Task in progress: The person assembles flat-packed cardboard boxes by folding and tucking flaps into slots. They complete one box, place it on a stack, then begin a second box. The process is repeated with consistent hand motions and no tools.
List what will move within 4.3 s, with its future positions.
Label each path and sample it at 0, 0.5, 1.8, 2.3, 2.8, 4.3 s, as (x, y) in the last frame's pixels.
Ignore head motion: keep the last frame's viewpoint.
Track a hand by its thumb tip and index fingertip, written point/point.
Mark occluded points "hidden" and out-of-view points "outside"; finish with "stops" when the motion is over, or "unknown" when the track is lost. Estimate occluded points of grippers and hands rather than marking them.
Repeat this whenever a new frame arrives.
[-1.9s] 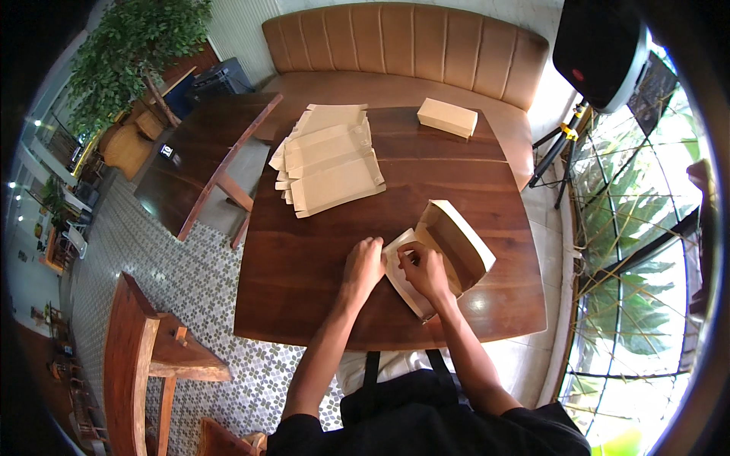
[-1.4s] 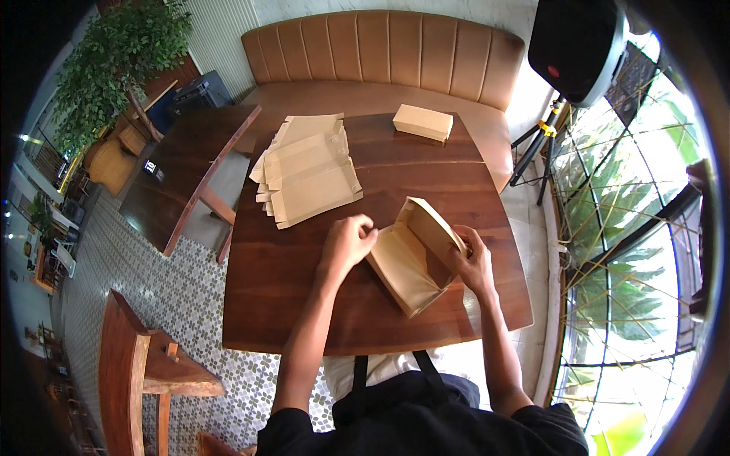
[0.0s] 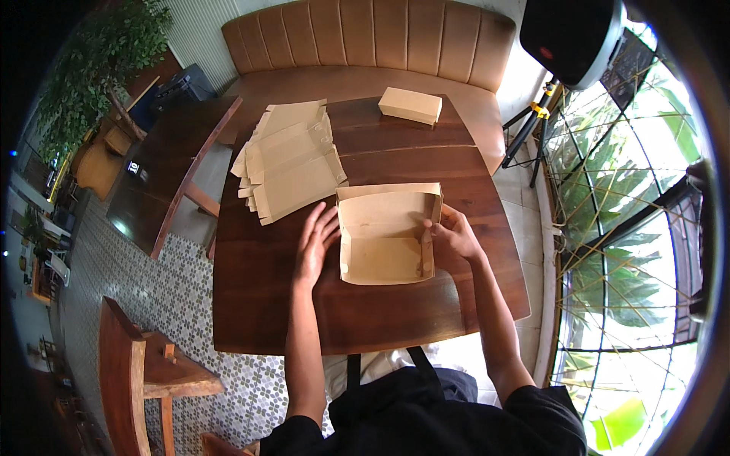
folded brown cardboard box: (388, 235) (385, 242) (381, 243) (380, 243) (381, 237) (376, 225)
left hand: (318, 223)/(324, 203) (340, 236)/(340, 220) (324, 241)/(333, 226) (348, 249)/(342, 237) (426, 280)/(367, 255) (409, 258)/(359, 239)
right hand: (427, 222)/(422, 213) (430, 231)/(424, 215) (431, 240)/(425, 227) (421, 268)/(421, 220) (418, 255)/(419, 223) (408, 260)/(415, 225)

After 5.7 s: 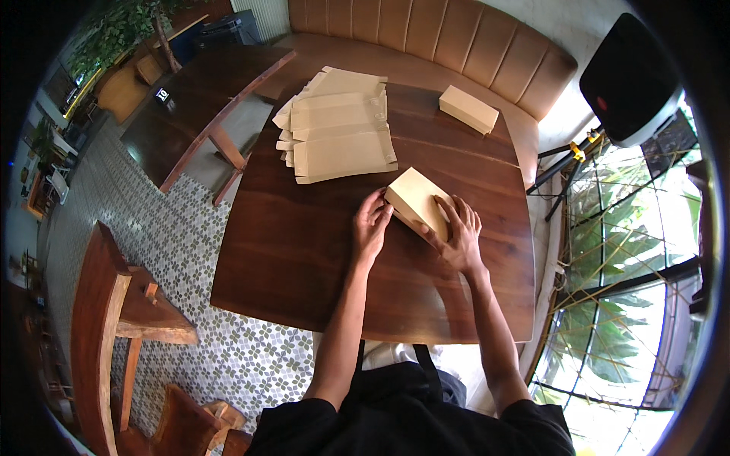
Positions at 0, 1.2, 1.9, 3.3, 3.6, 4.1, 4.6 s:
folded brown cardboard box: (423, 205) (418, 209) (457, 178) (471, 95) stops
unfolded brown cardboard box blank: (342, 138) (342, 138) (342, 138) (342, 142) (366, 168) (406, 236) (412, 248)
left hand: (392, 206)/(382, 188) (384, 204)/(373, 182) (413, 183)/(409, 167) (340, 206)/(348, 206) (319, 234)/(318, 224) (358, 247)/(350, 227) (373, 256)/(374, 233)
right hand: (424, 228)/(442, 199) (415, 239)/(433, 203) (484, 176)/(496, 166) (366, 198)/(350, 178) (395, 230)/(380, 208) (431, 309)/(422, 294) (447, 289)/(444, 271)

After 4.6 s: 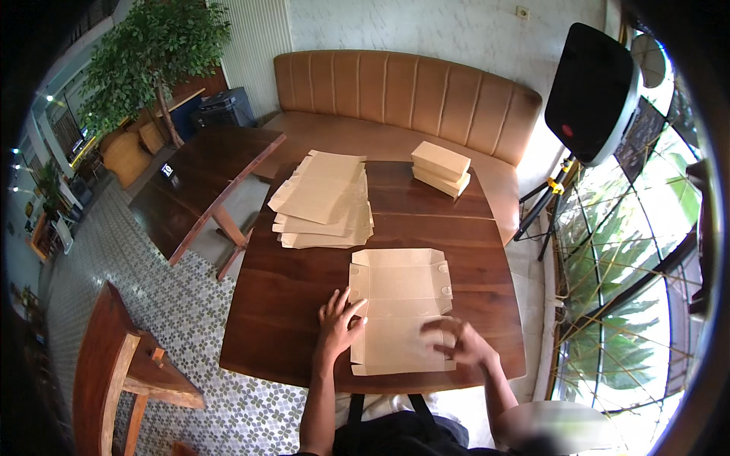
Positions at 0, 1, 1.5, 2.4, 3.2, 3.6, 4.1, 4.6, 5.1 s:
unfolded brown cardboard box blank: (400, 310) (400, 315) (397, 306) (377, 288) (398, 304) (394, 308) (377, 290) (373, 296) (414, 255)
left hand: (365, 321)/(363, 301) (361, 274)/(357, 261) (355, 274)/(349, 261) (324, 290)/(311, 284) (353, 332)/(351, 328) (346, 339)/(345, 331) (337, 287)/(318, 260) (419, 333)/(424, 324) (389, 312)/(388, 300)
right hand: (433, 341)/(428, 326) (437, 274)/(440, 267) (438, 274)/(444, 260) (441, 276)/(447, 260) (440, 252)/(439, 241) (438, 254)/(436, 242) (448, 292)/(449, 276) (436, 304)/(434, 301) (432, 298)/(433, 298)

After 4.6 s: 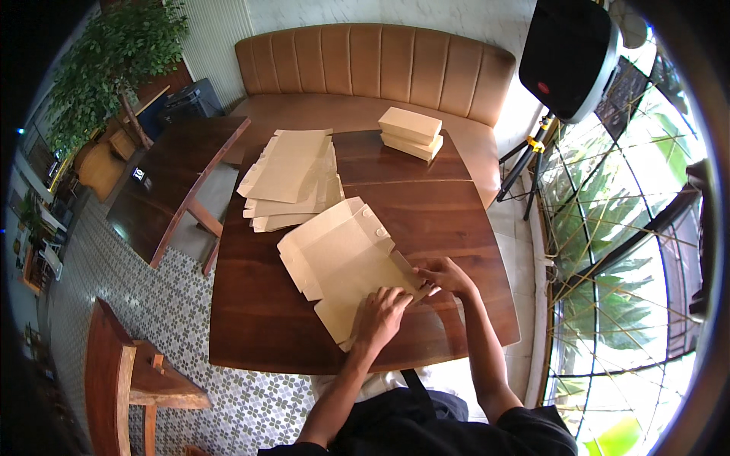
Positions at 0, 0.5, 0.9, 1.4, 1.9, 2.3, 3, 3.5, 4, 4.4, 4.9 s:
unfolded brown cardboard box blank: (351, 271) (389, 225) (385, 221) (376, 225) (375, 225) (375, 225) (373, 224) (374, 225) stops
left hand: (403, 306)/(408, 296) (369, 286)/(367, 275) (388, 277)/(387, 273) (392, 275)/(388, 270) (394, 276)/(388, 269) (395, 275)/(390, 268) (394, 272)/(391, 268) (392, 273)/(389, 269) (389, 272)/(388, 268) (390, 286)/(384, 275) (385, 272)/(380, 270)
right hand: (418, 273)/(416, 270) (413, 267)/(415, 267) (407, 270)/(410, 269) stops

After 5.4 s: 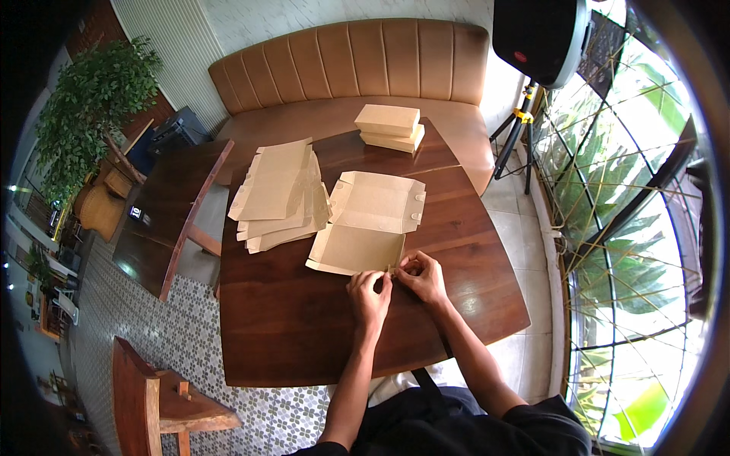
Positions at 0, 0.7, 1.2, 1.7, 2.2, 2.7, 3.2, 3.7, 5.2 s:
unfolded brown cardboard box blank: (368, 226) (368, 227) (368, 226) (368, 227) (367, 229) (366, 228) (366, 227) (367, 228) (369, 244)
left hand: (387, 275)/(382, 275) (387, 277)/(384, 274) (387, 276)/(384, 274) (384, 272)/(383, 269) (382, 274)/(382, 269) (382, 275)/(379, 271) (381, 274)/(380, 271) (381, 274)/(379, 270) (393, 297)/(384, 292)
right hand: (398, 271)/(403, 267) (395, 268)/(405, 256) (394, 270)/(405, 257) (394, 271)/(404, 257) (391, 273)/(403, 260) (389, 273)/(401, 260) (388, 271)/(401, 260) (385, 270)/(400, 263) (401, 296)/(392, 285)

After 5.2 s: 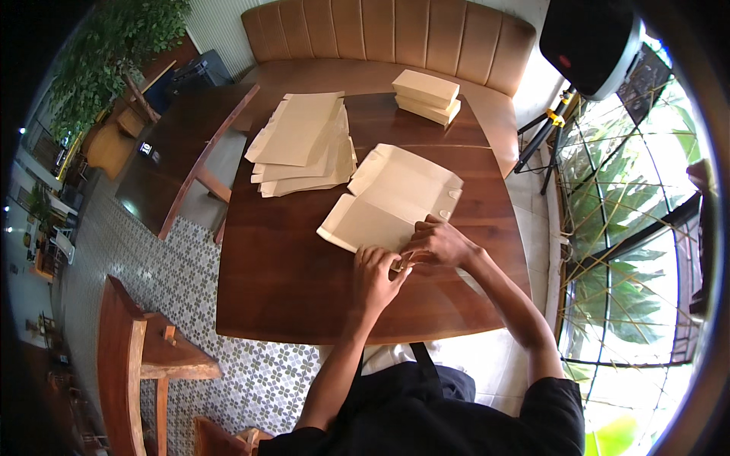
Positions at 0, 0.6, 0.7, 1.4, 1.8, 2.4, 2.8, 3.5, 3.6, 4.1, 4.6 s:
unfolded brown cardboard box blank: (391, 205) (423, 212) (423, 212) (419, 209) (418, 209) (421, 207) (430, 207) (430, 243) (430, 244) (429, 251) (429, 251)
left hand: (407, 264)/(397, 258) (399, 275)/(395, 270) (399, 274)/(395, 269) (393, 266)/(391, 259) (391, 269)/(393, 262) (390, 266)/(386, 253) (367, 227)/(364, 224) (357, 241)/(358, 239) (357, 241)/(357, 238) stops
right hand: (413, 264)/(406, 252) (408, 277)/(407, 266) (407, 276)/(405, 265) (404, 265)/(400, 257) (399, 265)/(400, 259) (425, 269)/(420, 262) (404, 219)/(392, 212) (360, 231)/(360, 228) (359, 231)/(360, 228) (358, 235)/(359, 230) (360, 237)/(358, 234)

